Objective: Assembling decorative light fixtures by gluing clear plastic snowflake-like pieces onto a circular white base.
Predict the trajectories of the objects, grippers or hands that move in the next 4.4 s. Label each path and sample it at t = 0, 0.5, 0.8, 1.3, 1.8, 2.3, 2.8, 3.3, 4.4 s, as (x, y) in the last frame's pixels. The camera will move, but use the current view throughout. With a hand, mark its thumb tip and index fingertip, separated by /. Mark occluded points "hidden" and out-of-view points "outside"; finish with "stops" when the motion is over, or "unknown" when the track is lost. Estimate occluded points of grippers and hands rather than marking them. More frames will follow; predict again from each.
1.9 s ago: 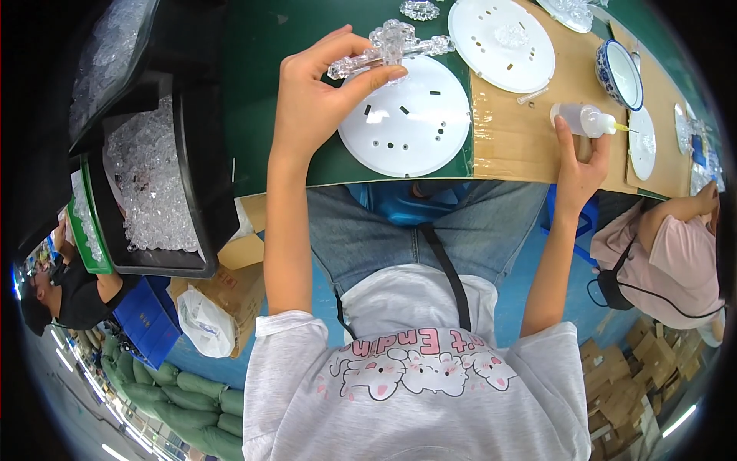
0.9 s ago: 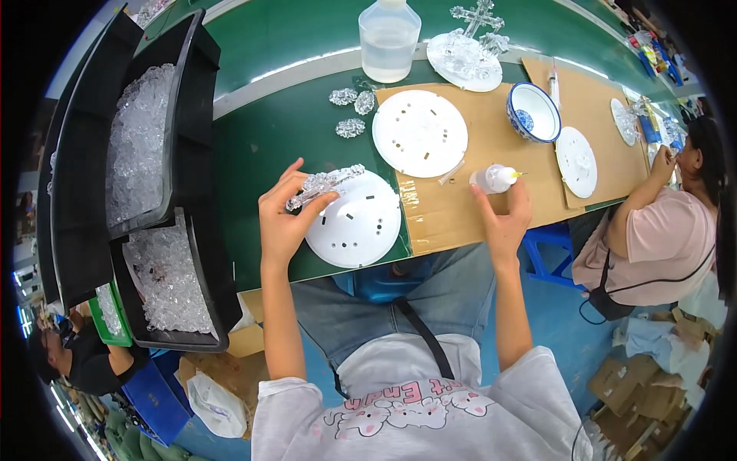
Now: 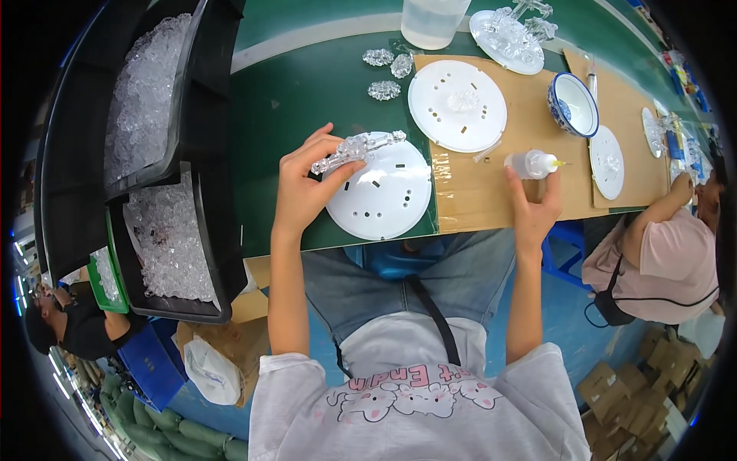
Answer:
small glue bottle with yellow needle tip: (532, 165) (533, 163) (532, 164) (482, 205) (418, 235) (410, 222) (401, 211) (414, 208) (462, 216)
left hand: (358, 165)/(352, 155) (359, 165)/(354, 157) (357, 167)/(356, 156) (346, 173)/(354, 147) (346, 169)/(356, 153) (349, 168)/(362, 154) (348, 168)/(360, 155) (346, 167)/(356, 153) (351, 174)/(347, 139)
right hand: (511, 170)/(534, 157) (511, 169)/(535, 156) (511, 169)/(536, 155) (471, 222)/(499, 188) (423, 258)/(435, 215) (419, 243)/(427, 204) (418, 231)/(425, 194) (423, 226)/(433, 193) (457, 237)/(477, 189)

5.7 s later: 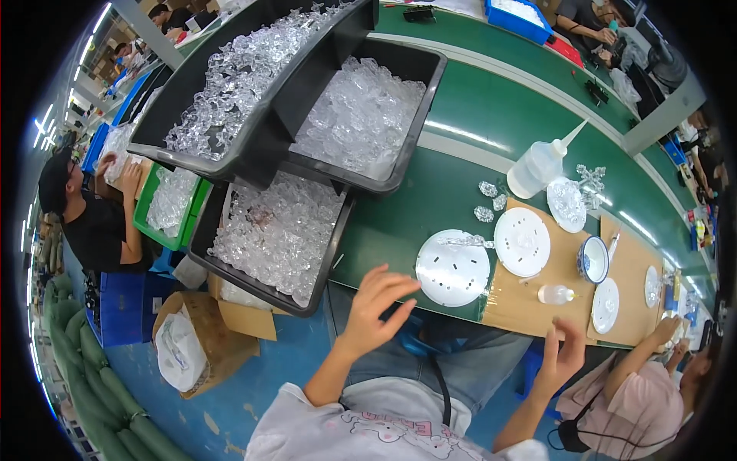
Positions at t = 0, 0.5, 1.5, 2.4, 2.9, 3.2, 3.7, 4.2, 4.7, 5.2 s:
clear oval plastic ornament: hidden hidden (467, 298) (468, 280) (461, 265) (464, 266) (464, 266) (463, 266) (454, 262) (446, 265)
left hand: (413, 301)/(420, 284) (401, 341)/(409, 330) (460, 306)/(461, 287) (444, 306)/(453, 292) (401, 297)/(410, 285) (401, 299)/(412, 287) unknown
right hand: (546, 330)/(561, 316) (384, 120)/(391, 109) (480, 307)/(476, 298) (465, 295)/(476, 272) (466, 279)/(471, 267) (467, 279)/(472, 267) (468, 279)/(473, 268) (464, 279)/(470, 269) (490, 305)/(502, 292) (532, 330)/(538, 325)

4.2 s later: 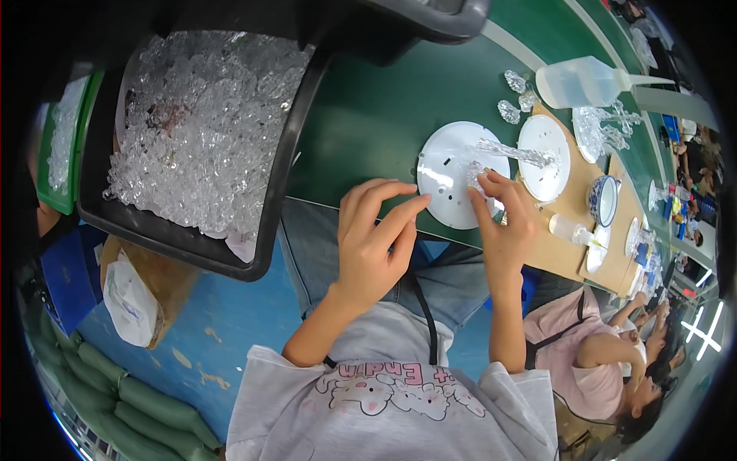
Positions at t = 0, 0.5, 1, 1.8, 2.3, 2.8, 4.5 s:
small glue bottle with yellow needle tip: (570, 230) (570, 230) (570, 230) (570, 230) (570, 231) (559, 241) (542, 221)
clear plastic cross: (515, 152) (515, 152) (493, 149) (505, 151) stops
clear oval plastic ornament: (477, 175) (473, 171) (454, 169) stops
left hand: (402, 212)/(424, 198) (451, 194)/(469, 178) (449, 194)/(462, 184) (448, 188)/(467, 175) (440, 187)/(459, 175) (440, 188)/(456, 180) (426, 202)/(461, 187)
right hand: (476, 193)/(486, 181) (504, 231)/(523, 219) (539, 264)/(546, 259) (548, 256)/(565, 253) (547, 233)/(573, 230) (532, 250)/(558, 231) (523, 234)/(540, 207)

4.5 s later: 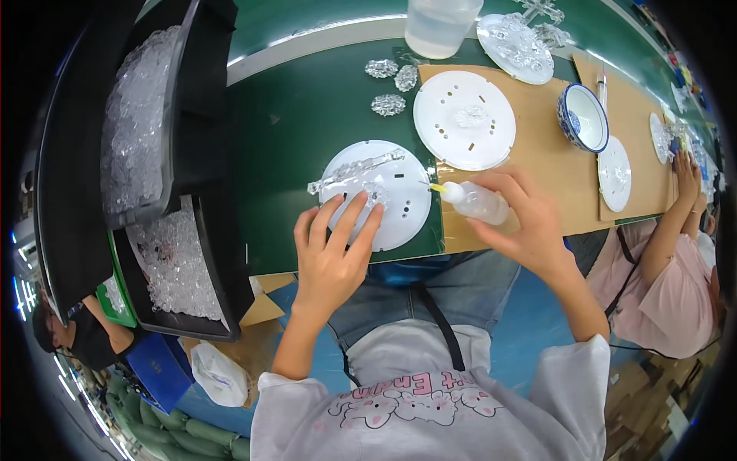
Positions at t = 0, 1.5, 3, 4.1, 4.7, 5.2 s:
small glue bottle with yellow needle tip: (476, 202) (461, 175) (439, 177) (459, 254) (442, 274) (438, 266)
clear oval plastic ornament: (372, 194) (374, 193) (373, 193) (385, 206) stops
left hand: (359, 236)/(377, 209) (365, 236)/(378, 211) (368, 235)/(382, 210) (387, 266)/(387, 245) (404, 288)/(408, 272) (390, 283)/(390, 273)
right hand: (481, 218)/(481, 181) (476, 194)/(460, 162) (461, 192)/(441, 167) (467, 266)/(485, 231) (453, 285)/(468, 254) (446, 267)/(464, 245)

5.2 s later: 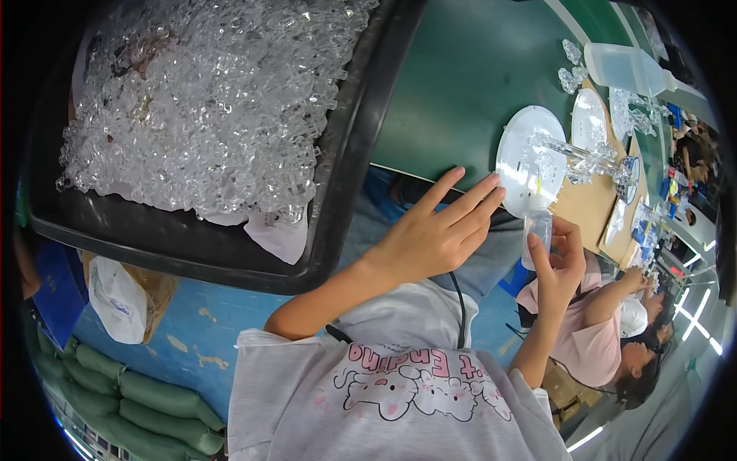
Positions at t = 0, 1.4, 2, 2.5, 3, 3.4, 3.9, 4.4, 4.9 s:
small glue bottle with yellow needle tip: (537, 234) (543, 237) (617, 208) (605, 201) stops
clear plastic cross: (587, 158) (587, 158) (574, 153) (581, 121) (590, 122) stops
round white base plate: (531, 163) (531, 163) (524, 159) (509, 138) stops
clear oval plastic ornament: (545, 165) (545, 165) (536, 162) (526, 139) (532, 140) stops
left hand: (472, 232)/(473, 221) (473, 227)/(483, 214) (484, 220)/(505, 207) (437, 189)/(470, 183) (426, 191)/(466, 179) (428, 227)/(468, 207) (220, 21)/outside (243, 5)/outside outside
right hand: (528, 236)/(545, 223) (529, 246)/(554, 223) (591, 203)/(611, 198) (582, 196)/(599, 192) (580, 195)/(596, 190) (572, 200)/(596, 194) (569, 242)/(584, 236) (565, 236)/(580, 227) (568, 231)/(581, 221)

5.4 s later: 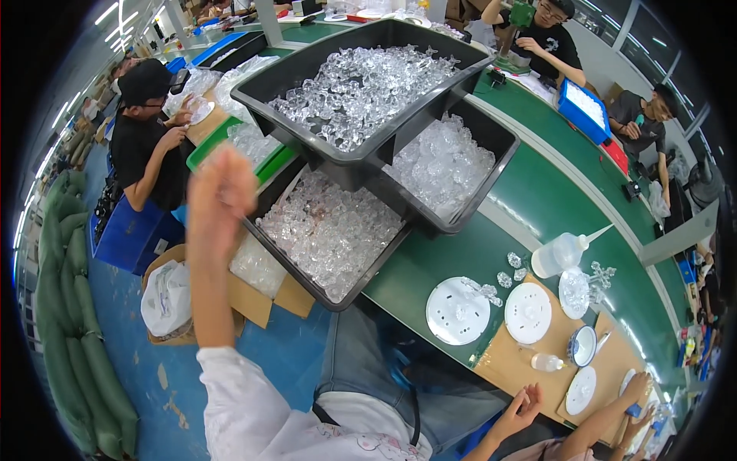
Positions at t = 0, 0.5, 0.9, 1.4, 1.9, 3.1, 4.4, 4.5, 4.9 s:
clear plastic figurine: hidden hidden (381, 115) (436, 379) (419, 327) (423, 315) (442, 323) stops
small clear plastic ornament: hidden hidden hidden hidden hidden hidden hidden (406, 316) (452, 358)
left hand: (246, 154)/(240, 177) (347, 101)/(348, 89) (387, 100)/(369, 101) (424, 383)/(429, 370) (407, 326)/(429, 316) (410, 310)/(430, 305) (422, 319)/(448, 305) (423, 336)/(446, 298) (409, 372)/(440, 305)
right hand: (523, 393)/(536, 385) (525, 402)/(536, 396) (519, 394)/(530, 387) (427, 386)/(444, 367) (424, 358)/(443, 346) (462, 395)/(476, 384) (441, 340)/(453, 325) (445, 345)/(459, 330) (433, 377)/(452, 361)

